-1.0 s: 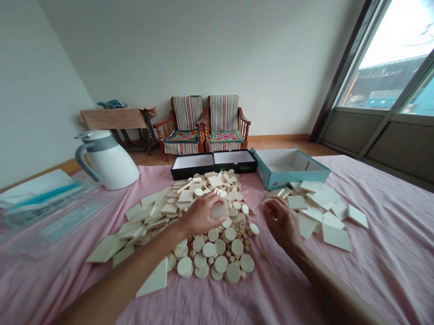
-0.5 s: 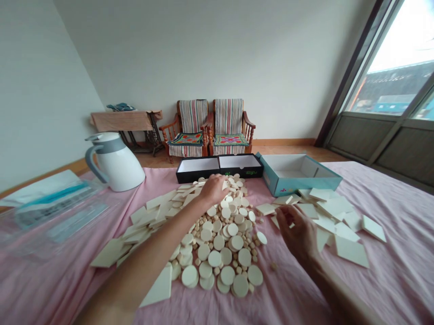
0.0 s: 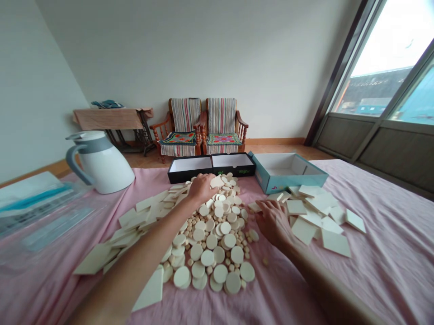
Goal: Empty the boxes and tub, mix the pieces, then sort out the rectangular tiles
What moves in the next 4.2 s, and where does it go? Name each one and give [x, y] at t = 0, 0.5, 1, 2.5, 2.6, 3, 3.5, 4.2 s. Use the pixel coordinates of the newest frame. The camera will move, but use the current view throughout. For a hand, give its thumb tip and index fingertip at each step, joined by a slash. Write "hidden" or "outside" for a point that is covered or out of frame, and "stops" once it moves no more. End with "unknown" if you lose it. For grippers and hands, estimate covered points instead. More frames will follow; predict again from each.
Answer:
cream rectangular tile: [217, 181] [255, 201] [276, 197] hidden hidden hidden hidden hidden
cream rectangular tile: [256, 207] [283, 194] [306, 192] hidden hidden hidden hidden hidden
cream square tile: hidden hidden hidden hidden hidden [190, 204] [212, 244] [212, 244]
left hand: [217, 187]/[217, 179] [261, 208]/[255, 199] [282, 220]/[279, 207] unknown
right hand: [260, 212]/[255, 204] [286, 191]/[283, 191] [316, 188]/[316, 187] [250, 214]/[245, 214] [250, 215]/[244, 214] [248, 216]/[243, 217] [248, 216]/[243, 218] [247, 218]/[244, 222]

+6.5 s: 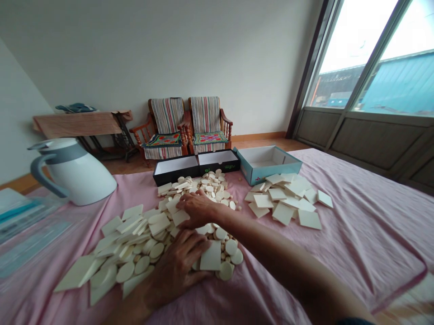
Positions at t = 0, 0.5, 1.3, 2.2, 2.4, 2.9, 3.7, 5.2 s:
cream square tile: [211, 255] [198, 250] [195, 234] [196, 229] [195, 229] [196, 229] [194, 229] [203, 229]
cream square tile: [180, 217] [203, 197] [209, 208] [209, 209] [209, 208] [238, 182] hidden hidden
left hand: [211, 273]/[213, 245] [201, 265]/[202, 237] [194, 244]/[193, 219] [194, 240]/[191, 217] stops
right hand: [179, 229]/[179, 212] [204, 206]/[203, 194] [209, 220]/[204, 199] [232, 200]/[230, 193] [212, 219]/[213, 201] [241, 191]/[243, 180] [209, 233]/[199, 213] [206, 243]/[194, 219]

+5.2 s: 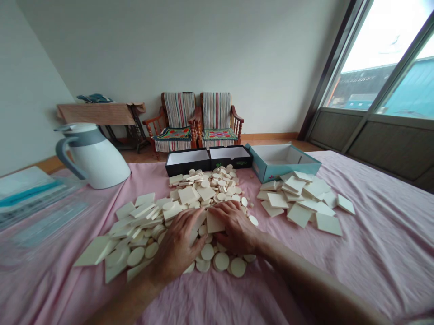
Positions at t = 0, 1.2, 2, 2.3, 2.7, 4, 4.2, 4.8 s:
cream square tile: [215, 221] [301, 174] [304, 175] [304, 175] hidden hidden hidden hidden
left hand: [202, 232]/[205, 209] [203, 232]/[206, 211] [202, 233]/[207, 213] [202, 232]/[207, 213] [201, 234]/[207, 213] [194, 226]/[199, 215] [184, 222]/[191, 213] [177, 217]/[185, 211]
right hand: [217, 235]/[206, 210] [300, 177]/[299, 169] [280, 181]/[272, 177] [282, 179]/[278, 177] [264, 169]/[264, 163] [278, 174]/[275, 172] [265, 177]/[261, 175] [204, 220]/[192, 216]

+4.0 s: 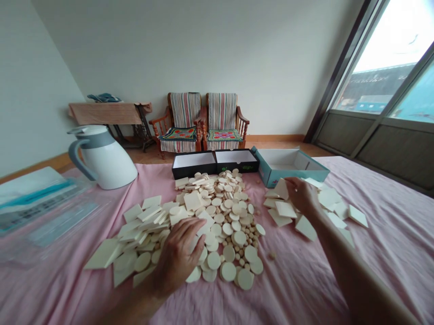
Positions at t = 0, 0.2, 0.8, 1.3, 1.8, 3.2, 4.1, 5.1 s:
cream square tile: [205, 221] [205, 221] [201, 226] [282, 197] [288, 201] [288, 201] hidden hidden
left hand: [201, 234]/[207, 222] [192, 230]/[200, 221] [185, 225]/[194, 218] [186, 225]/[193, 219] [185, 224]/[192, 219] [195, 207]/[195, 190] [264, 185]/[262, 174] [152, 213]/[141, 212]
right hand: [288, 181]/[283, 179] [273, 184]/[270, 182] [211, 227]/[199, 222] [288, 190]/[283, 185] [206, 248]/[199, 232] [262, 215]/[265, 225] [259, 224]/[260, 234] [258, 226]/[260, 232]

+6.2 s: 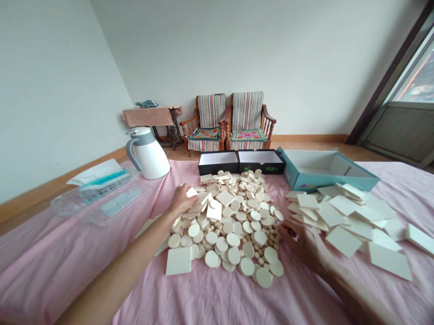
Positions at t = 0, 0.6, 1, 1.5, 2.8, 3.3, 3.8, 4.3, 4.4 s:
bunch of cream tiles: [202, 201] [235, 192] [229, 198] [229, 198] hidden hidden hidden hidden hidden
stack of cream tiles: hidden [168, 220] [167, 222] [167, 223] [223, 196] [224, 195] [224, 195] hidden hidden
left hand: [197, 196]/[193, 188] [242, 196]/[239, 177] [163, 234]/[175, 204] [156, 245]/[175, 213] [215, 204]/[217, 197] [194, 221]/[188, 219] [206, 232]/[201, 217] [201, 227]/[202, 195] [201, 228]/[203, 195]
right hand: [279, 226]/[280, 234] [280, 227]/[281, 235] [274, 233]/[269, 231] [225, 254]/[212, 244] [263, 216]/[255, 210] [260, 216]/[253, 211] stops

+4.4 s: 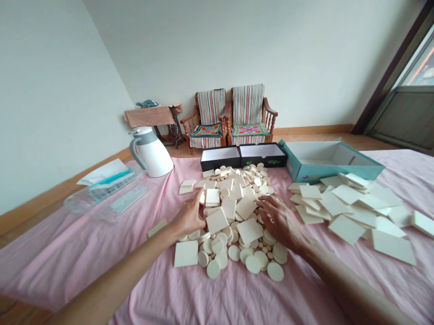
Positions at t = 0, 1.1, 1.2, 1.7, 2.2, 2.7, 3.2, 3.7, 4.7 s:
large cream square tile: [186, 254] [186, 254] [186, 254] [188, 252] [192, 222] [202, 202] [211, 194] hidden hidden
left hand: [207, 221]/[206, 189] [207, 201]/[212, 182] [186, 226]/[198, 201] [182, 270]/[198, 218] [194, 239]/[204, 212] [206, 213]/[206, 200] [211, 202]/[209, 192] [173, 248]/[184, 230] [240, 226]/[237, 208]
right hand: [264, 210]/[256, 205] [265, 209]/[257, 206] [265, 209]/[257, 205] [204, 291]/[195, 261] [211, 216]/[210, 214] [238, 201]/[232, 194] [254, 204]/[248, 199] [254, 204]/[247, 198] [241, 219]/[238, 204]

